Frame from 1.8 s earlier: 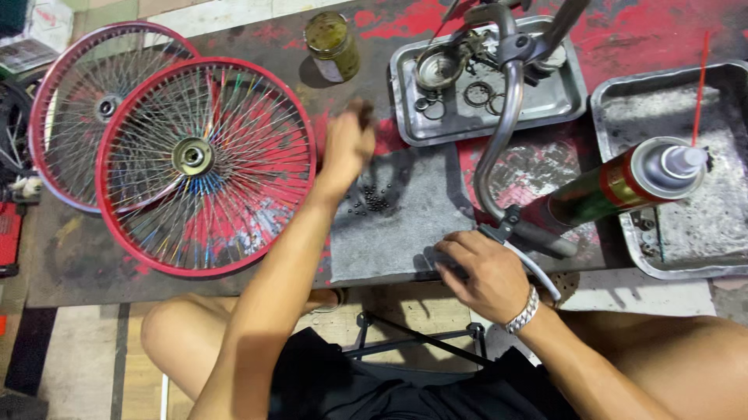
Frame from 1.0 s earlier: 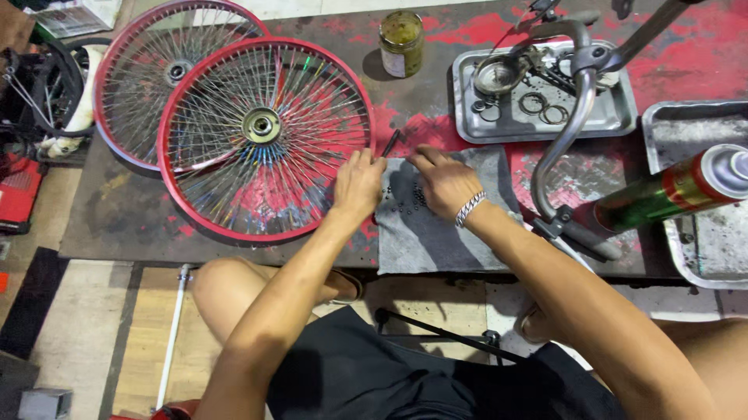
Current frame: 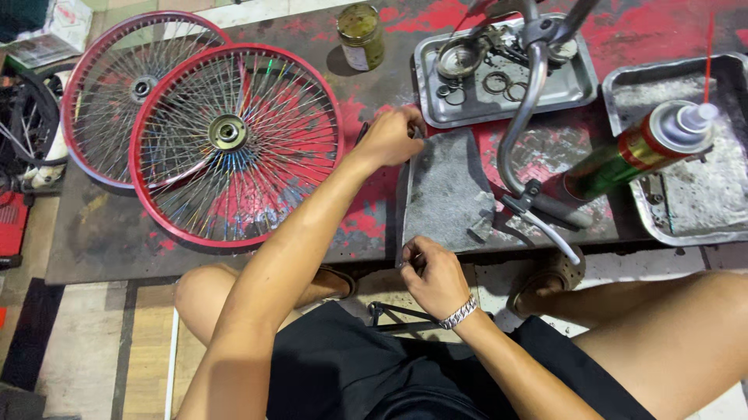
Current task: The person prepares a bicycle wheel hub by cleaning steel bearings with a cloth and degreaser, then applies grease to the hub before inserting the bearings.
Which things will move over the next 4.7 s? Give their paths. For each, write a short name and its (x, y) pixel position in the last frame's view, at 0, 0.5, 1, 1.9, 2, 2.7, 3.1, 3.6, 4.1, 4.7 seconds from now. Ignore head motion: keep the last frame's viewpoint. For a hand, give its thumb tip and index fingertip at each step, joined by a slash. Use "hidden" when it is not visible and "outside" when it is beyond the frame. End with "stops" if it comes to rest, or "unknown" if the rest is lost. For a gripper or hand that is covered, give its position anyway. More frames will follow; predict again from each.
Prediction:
gray cloth: (446, 195) (426, 191) (423, 207) (425, 202) (424, 203) (425, 194) stops
green and red spray can with straw: (637, 152) (637, 152) (637, 152) (647, 139) (644, 138) (555, 255) (456, 284) (453, 283) (459, 270) (457, 279)
left hand: (420, 142)/(419, 132) (358, 144)/(360, 135) (347, 174)/(354, 163) (384, 159)/(385, 132) (401, 188)/(418, 159) (402, 216)/(401, 172) (396, 232)/(376, 176) stops
right hand: (406, 264)/(409, 257) (397, 231)/(396, 211) (442, 160)/(442, 153) (626, 143)/(738, 90) (624, 146)/(726, 97) (529, 258)/(584, 201) (438, 271)/(452, 215) (432, 268)/(444, 211) (439, 254)/(453, 196) (435, 260)/(449, 203)

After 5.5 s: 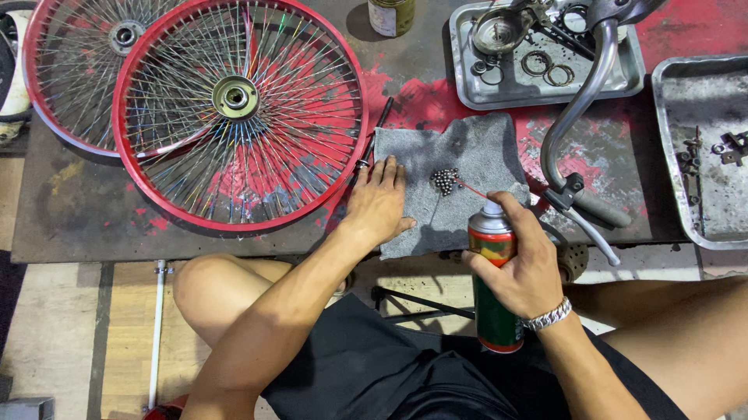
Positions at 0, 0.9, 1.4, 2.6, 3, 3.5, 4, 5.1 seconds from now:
gray cloth: (448, 186) (445, 181) (464, 183) (449, 179) (450, 179) (452, 180) (455, 178) (473, 179)
green and red spray can with straw: (497, 280) (669, 185) (657, 142) (637, 145) stops
left hand: (413, 225)/(399, 163) (393, 241)/(396, 211) (424, 190)/(427, 174) (443, 253)/(432, 196) (454, 247)/(440, 193) (457, 239)/(449, 181) (461, 235)/(457, 176) (433, 207)/(431, 166)
right hand: (469, 256)/(495, 197) (660, 178)/(691, 161) (642, 153)/(726, 120) (470, 176)/(467, 149) (471, 183)/(468, 148) (469, 184)/(469, 148) (471, 187)/(468, 150) (488, 200)/(503, 162)

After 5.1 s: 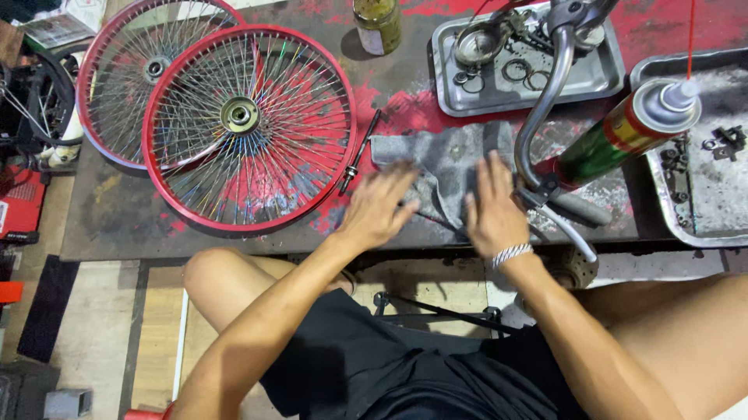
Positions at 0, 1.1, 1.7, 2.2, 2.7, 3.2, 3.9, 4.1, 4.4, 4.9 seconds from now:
red spoked wheel with brass hub: (247, 126) (247, 126) (264, 117) (281, 146) (378, 176) (316, 189) (319, 203) (309, 208) (301, 210) (285, 223)
gray cloth: (446, 175) (440, 184) (440, 184) (440, 184) (440, 184) (440, 184) (440, 184) (440, 184) (409, 200) (404, 198)
left hand: (416, 205)/(413, 167) (336, 198)/(327, 190) (178, 163)/(171, 169) (169, 191)/(154, 191) (240, 189)/(231, 185) (196, 191)/(185, 192) (207, 213)/(199, 203) (204, 218)/(190, 208) (184, 219)/(153, 199) (365, 176)/(361, 154)
right hand: (468, 197)/(482, 161) (422, 217)/(427, 181) (356, 103)/(363, 81) (425, 157)/(437, 117) (473, 254)/(486, 199) (403, 263)/(413, 223) (377, 284)/(403, 241) (369, 287)/(391, 249) (403, 270)/(433, 236) (418, 270)/(428, 231)

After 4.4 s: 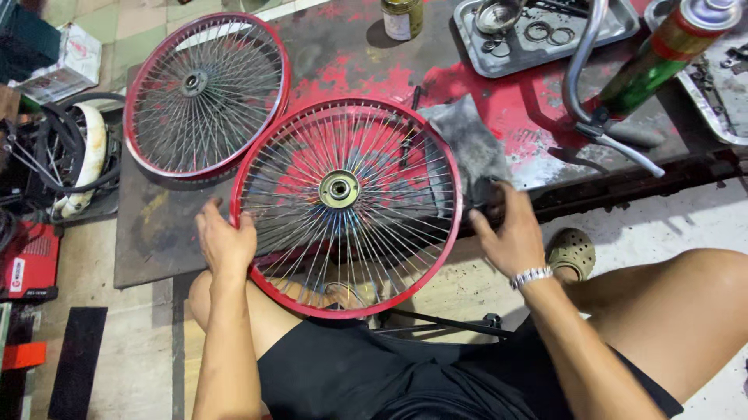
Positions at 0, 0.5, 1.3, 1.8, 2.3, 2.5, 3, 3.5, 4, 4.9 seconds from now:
red spoked wheel with brass hub: (344, 203) (343, 206) (343, 206) (343, 206) (343, 206) (343, 206) (343, 206) (372, 235) (465, 291) (471, 292)
gray cloth: (463, 156) (456, 158) (495, 158) (508, 143) (498, 138) stops
green and red spray can with straw: (664, 56) (664, 56) (664, 56) (689, 58) (658, 78) (607, 96) (578, 110) stops
left hand: (247, 215)/(217, 199) (421, 141)/(413, 123) (486, 81)/(488, 84) (564, 166)/(543, 110) (559, 178)/(533, 100) (525, 186)/(500, 103) (304, 181)/(264, 160) (250, 212)/(241, 211) (349, 261)/(343, 256) (446, 163)/(443, 158)
right hand: (472, 218)/(497, 178) (482, 219)/(486, 181) (567, 171)/(570, 175) (656, 80)/outside (616, 92)/(680, 58) (571, 115)/(626, 76) (554, 150)/(610, 113) (487, 262)/(494, 230) (583, 327)/(584, 302) (520, 212)/(523, 182)

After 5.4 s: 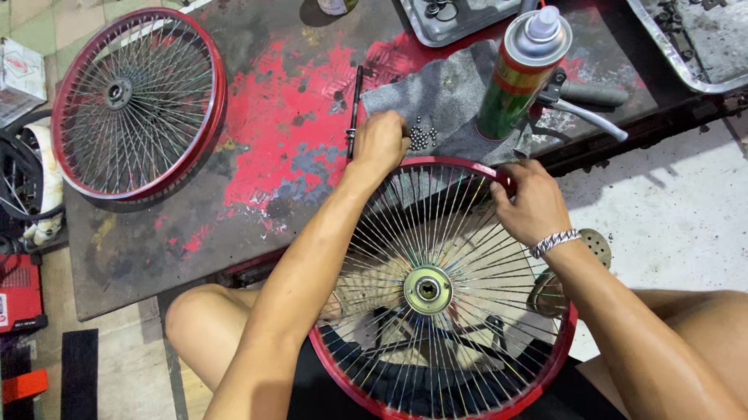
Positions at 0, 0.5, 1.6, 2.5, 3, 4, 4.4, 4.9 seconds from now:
red spoked wheel with brass hub: (437, 289) (442, 274) (447, 279) (446, 286) (444, 281) (438, 288) stops
left hand: (402, 142)/(399, 135) (407, 242)/(404, 228) (423, 304)/(434, 288) (405, 141)/(409, 133) (423, 279)/(425, 260) (418, 266)/(421, 249) (408, 130)/(409, 120) (411, 138)/(411, 129)
right hand: (493, 187)/(499, 167) (488, 208)/(500, 161) (451, 276)/(446, 261) (452, 271)/(450, 270) (453, 268)/(449, 269) (458, 266)/(449, 266) (456, 261)/(449, 260) (454, 259)/(450, 262)

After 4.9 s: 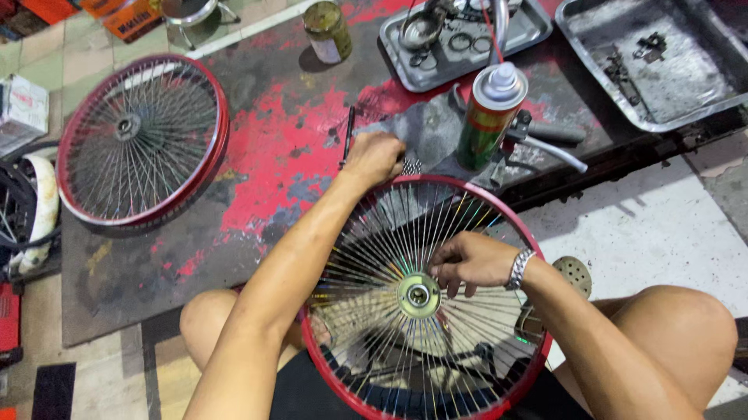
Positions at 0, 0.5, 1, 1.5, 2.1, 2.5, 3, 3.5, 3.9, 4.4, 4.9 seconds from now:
left hand: (396, 164)/(396, 156) (399, 306)/(409, 285) (403, 309)/(414, 292) (402, 306)/(407, 294) (403, 215)/(401, 203) (404, 140)/(403, 135) (418, 155)/(412, 144) (408, 297)/(408, 284) (411, 303)/(422, 287) (409, 306)/(421, 292) (389, 231)/(386, 220)
right hand: (436, 272)/(433, 276) (439, 274)/(432, 275) (439, 274)/(433, 273) (438, 274)/(431, 272) (438, 276)/(434, 274) (437, 271)/(434, 273) (437, 268)/(430, 268) (437, 271)/(431, 271) (436, 274)/(430, 268) (437, 272)/(429, 268) (509, 210)/(520, 202)

